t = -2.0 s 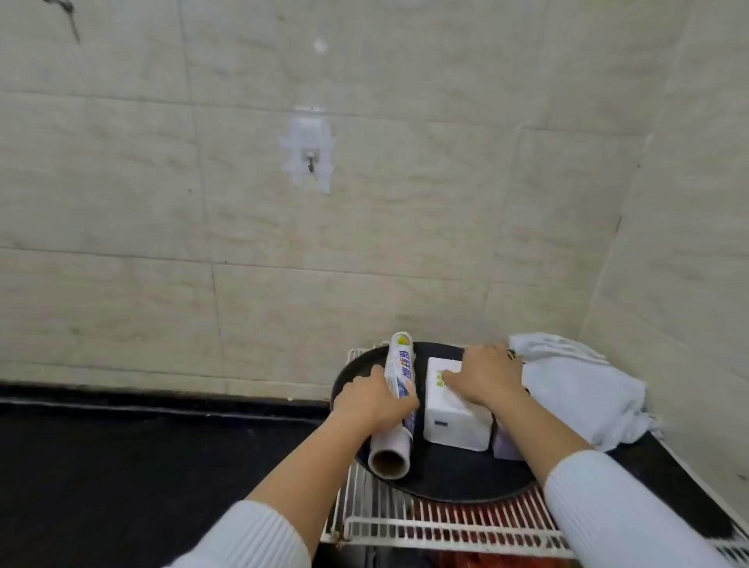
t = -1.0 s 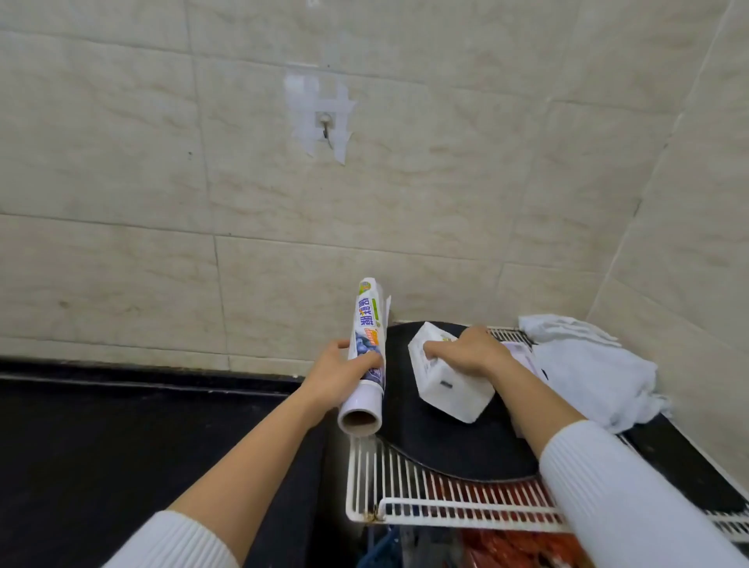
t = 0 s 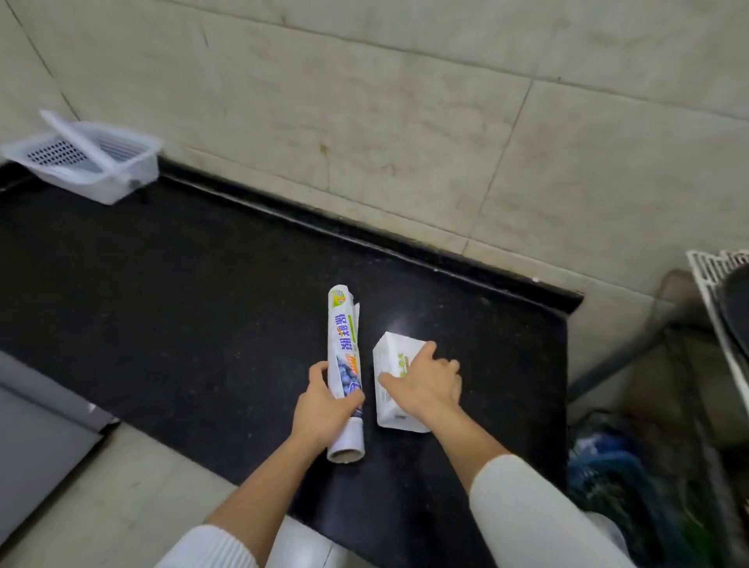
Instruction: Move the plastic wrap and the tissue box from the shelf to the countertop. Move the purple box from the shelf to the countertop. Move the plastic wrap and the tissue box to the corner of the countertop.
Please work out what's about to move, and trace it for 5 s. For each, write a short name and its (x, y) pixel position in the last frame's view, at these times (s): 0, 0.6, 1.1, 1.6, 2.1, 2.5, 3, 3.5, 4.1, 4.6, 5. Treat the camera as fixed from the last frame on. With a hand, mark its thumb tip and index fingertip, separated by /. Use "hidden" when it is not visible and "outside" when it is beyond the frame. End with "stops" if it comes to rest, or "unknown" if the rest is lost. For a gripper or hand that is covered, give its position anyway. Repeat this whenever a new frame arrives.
printed plastic wrap packaging sleeve: (344, 357) (342, 365) (343, 363) (343, 363) (343, 363) (343, 363) (343, 363) (343, 363) (343, 363) (341, 367) (207, 327)
thick white plastic wrap roll: (344, 375) (340, 379) (339, 377) (339, 377) (339, 377) (339, 377) (339, 377) (339, 377) (339, 377) (339, 381) (202, 340)
neat white tissue pack: (404, 382) (393, 388) (396, 384) (396, 384) (396, 384) (396, 384) (396, 384) (396, 384) (396, 384) (394, 385) (280, 336)
purple cardboard box: hidden hidden hidden outside outside outside (602, 374) (471, 402) (477, 404) stops
left hand: (361, 393)/(335, 367) (359, 403)/(320, 380) (593, 322)/(560, 282) outside outside outside (435, 364)/(428, 341) (312, 395)/(298, 374) (324, 390)/(308, 377) (356, 408)/(330, 411) (210, 366)/(199, 368)
right hand: (379, 373)/(426, 352) (386, 370)/(419, 353) (665, 331)/(691, 316) outside outside outside (538, 335)/(545, 278) (457, 392)/(479, 353) (407, 369)/(432, 339) (363, 384)/(419, 339) (253, 335)/(307, 294)

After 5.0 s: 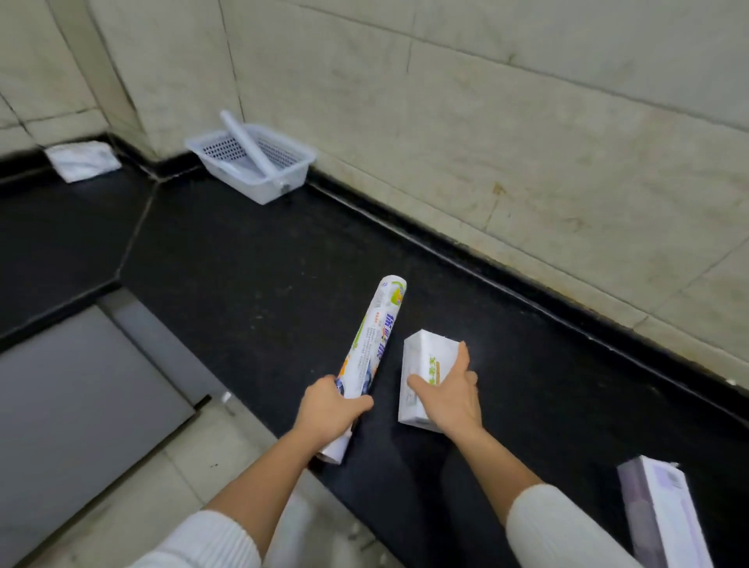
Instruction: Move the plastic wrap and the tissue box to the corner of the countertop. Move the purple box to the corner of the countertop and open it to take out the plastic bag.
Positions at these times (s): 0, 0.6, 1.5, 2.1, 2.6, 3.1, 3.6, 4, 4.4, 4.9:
printed plastic wrap packaging sleeve: (365, 356) (161, 246) (163, 207) stops
thick white plastic wrap roll: (360, 369) (156, 258) (155, 230) (154, 216) stops
neat white tissue pack: (429, 379) (218, 254) (144, 160) (99, 178) stops
purple cardboard box: (664, 518) (664, 518) (664, 518) (664, 518) (664, 518) (664, 518) (664, 518) (647, 509) (626, 511) (586, 486)
left hand: (368, 400)/(349, 396) (161, 281)/(143, 275) (145, 214)/(148, 208) (81, 213)/(84, 211) (84, 208)/(81, 199) (241, 230)/(253, 227) (453, 398)/(460, 392) (569, 476)/(575, 454) (566, 507)/(565, 464) (535, 490)/(523, 450)
right hand: (408, 375)/(464, 341) (196, 250)/(247, 224) (126, 160)/(158, 132) (104, 182)/(86, 161) (115, 170)/(118, 156) (265, 247)/(282, 241) (485, 459)/(509, 454) (651, 528)/(687, 524) (623, 521)/(674, 529) (591, 503)/(628, 510)

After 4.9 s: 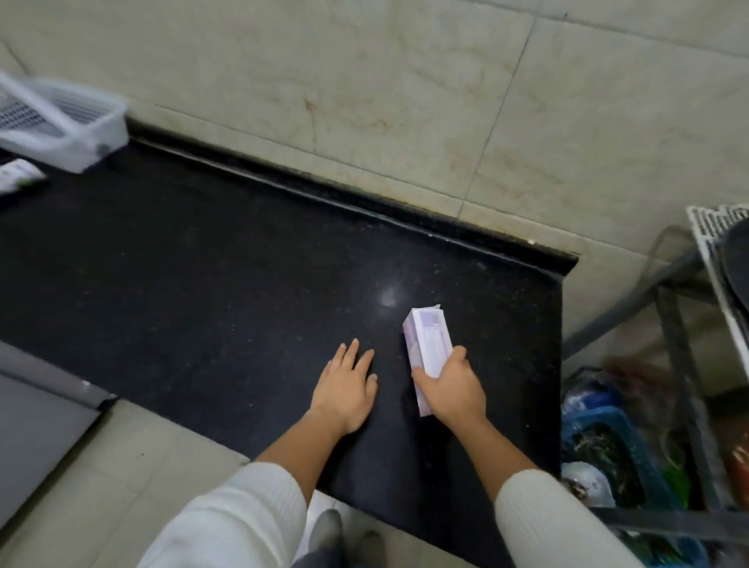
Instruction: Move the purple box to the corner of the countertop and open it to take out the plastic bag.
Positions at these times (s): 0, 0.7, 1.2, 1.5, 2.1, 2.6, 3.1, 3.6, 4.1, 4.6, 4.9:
purple cardboard box: (429, 357) (60, 292) outside outside outside outside outside outside outside outside outside
left hand: (374, 370)/(368, 343) (28, 336)/(28, 318) outside outside outside outside outside outside outside outside outside
right hand: (418, 366)/(449, 362) (71, 309)/(108, 294) outside outside outside outside outside outside outside outside outside

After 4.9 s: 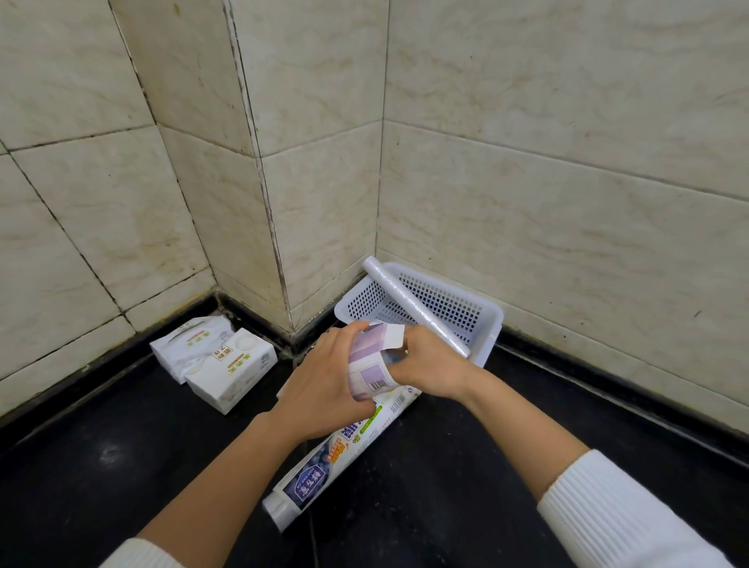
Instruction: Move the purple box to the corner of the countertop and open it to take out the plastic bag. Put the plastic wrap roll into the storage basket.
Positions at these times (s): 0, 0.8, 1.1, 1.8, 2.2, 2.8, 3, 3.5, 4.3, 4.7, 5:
printed plastic wrap packaging sleeve: (344, 445) (344, 445) (344, 445) (344, 445) (344, 445) (344, 445) (349, 439) (344, 438) (352, 422) (338, 429) (365, 459)
thick white plastic wrap roll: (338, 452) (338, 452) (338, 452) (338, 452) (338, 452) (338, 452) (344, 449) (337, 451) (342, 438) (421, 367) (454, 297)
purple cardboard box: (353, 368) (343, 351) (403, 381) (466, 493) stops
bundle of clear plastic bags: (391, 340) (420, 329) (480, 279) (432, 329) (417, 340) (401, 337) stops
left hand: (373, 403)/(371, 324) (364, 382)/(363, 314) (423, 408)/(414, 343) (418, 376)/(411, 345) (395, 359)/(385, 327) (336, 433)/(332, 432) (339, 480)/(329, 433) (326, 478)/(343, 468) (332, 431)/(349, 456) (320, 434)/(331, 447) (346, 461)/(346, 478)
right hand: (374, 366)/(362, 360) (438, 330)/(435, 324) (496, 297)/(497, 295) (446, 331)/(447, 329) (446, 352)/(448, 350) (377, 418)/(368, 391) (373, 426)/(372, 396) (418, 381)/(405, 382) (417, 341)/(419, 351) (474, 283)/(476, 294) (547, 279)/(538, 287)

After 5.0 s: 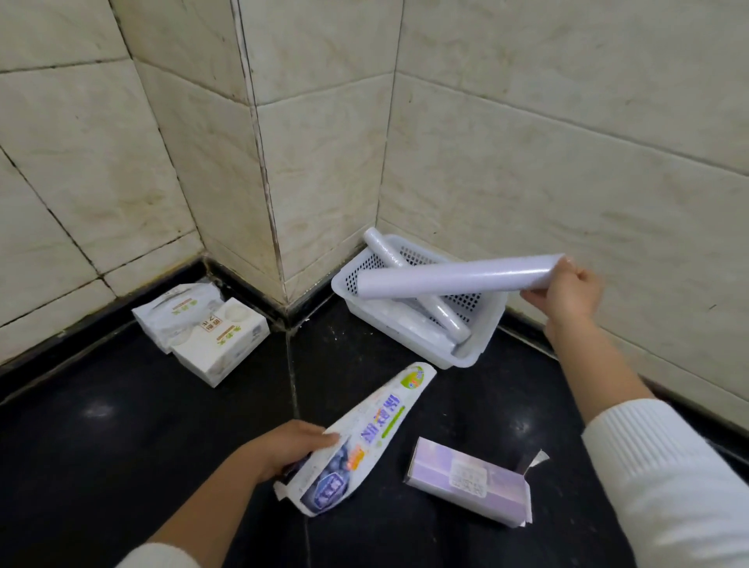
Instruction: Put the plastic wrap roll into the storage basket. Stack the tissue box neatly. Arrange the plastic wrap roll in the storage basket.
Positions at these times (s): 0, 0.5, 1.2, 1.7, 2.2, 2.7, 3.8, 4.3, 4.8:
printed plastic wrap packaging sleeve: (360, 439) (377, 398) stops
thick white plastic wrap roll: (461, 276) (429, 264) (394, 285) (394, 293) (394, 293) (394, 293) (394, 293) (391, 286) (418, 247)
neat white tissue pack: (222, 341) (222, 341) (222, 341) (229, 338) (227, 339) (202, 304) stops
crumpled white tissue pack: (177, 312) (177, 312) (177, 312) (177, 312) (187, 312) (169, 264) (175, 274) stops
left hand: (341, 441)/(340, 456) (369, 302)/(346, 277) (355, 302)/(340, 282) (186, 343)/(180, 326) (176, 335)/(173, 326) (147, 280)/(141, 274) (346, 308)/(334, 281) (374, 301)/(350, 279) (380, 294)/(356, 262)
right hand: (564, 263)/(552, 271) (497, 292)/(494, 298) (428, 303)/(432, 305) (240, 336)/(254, 326) (209, 371)/(231, 313) (181, 334)/(198, 299) (388, 303)/(392, 291) (397, 307)/(409, 294) (427, 265)/(435, 253)

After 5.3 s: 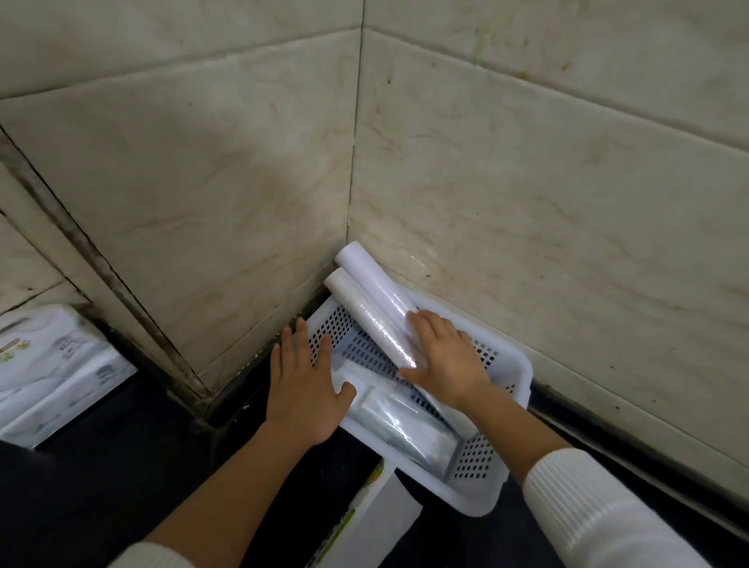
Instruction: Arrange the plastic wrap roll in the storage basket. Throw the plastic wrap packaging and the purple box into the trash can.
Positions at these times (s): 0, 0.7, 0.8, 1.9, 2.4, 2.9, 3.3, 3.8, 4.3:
printed plastic wrap packaging sleeve: (369, 527) (369, 527) (369, 527) (369, 527) (369, 527) (369, 527) outside outside hidden
bundle of clear plastic bags: (404, 425) (386, 412) (390, 414) (355, 393) (371, 415) (371, 415) (371, 415) hidden hidden
left hand: (349, 376)/(324, 325) (342, 381)/(357, 372) (343, 381)/(363, 369) (307, 366)/(305, 322) (316, 369)/(307, 326) outside/(279, 535) outside outside unknown
right hand: (396, 368)/(410, 310) (409, 439)/(421, 422) (422, 434)/(430, 431) (365, 407)/(372, 404) (370, 385)/(374, 352) outside outside outside unknown

